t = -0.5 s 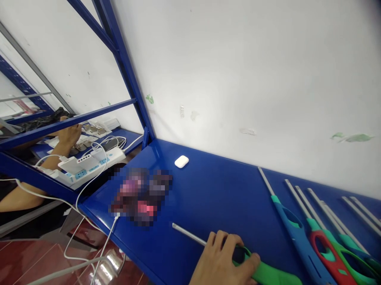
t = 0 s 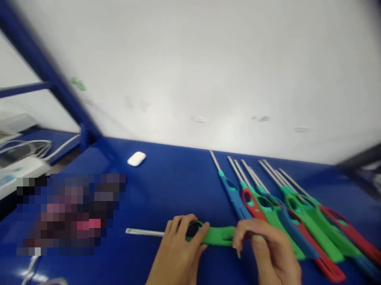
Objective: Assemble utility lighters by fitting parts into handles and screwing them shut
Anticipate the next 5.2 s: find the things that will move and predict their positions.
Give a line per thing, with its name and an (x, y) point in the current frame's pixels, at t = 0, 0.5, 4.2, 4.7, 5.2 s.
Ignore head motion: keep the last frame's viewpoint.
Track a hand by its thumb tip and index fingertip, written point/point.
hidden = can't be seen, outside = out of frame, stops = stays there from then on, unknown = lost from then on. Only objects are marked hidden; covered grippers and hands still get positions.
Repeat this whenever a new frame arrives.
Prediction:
small red screwdriver: hidden (264, 235) (250, 221) (260, 219) (262, 222)
left hand: (198, 240)/(212, 225) (198, 238)/(211, 223) (195, 236)/(206, 222) (198, 232)/(209, 220) (200, 234)/(210, 221)

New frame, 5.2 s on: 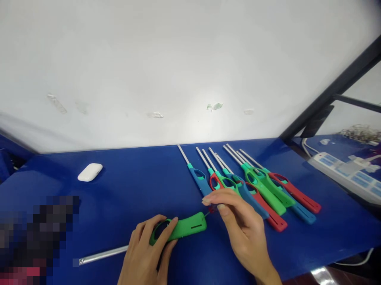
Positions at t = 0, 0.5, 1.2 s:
small red screwdriver: (214, 209) (213, 212) (213, 218)
right hand: (217, 206)/(207, 207) (215, 208)/(206, 211) (212, 214)/(213, 215)

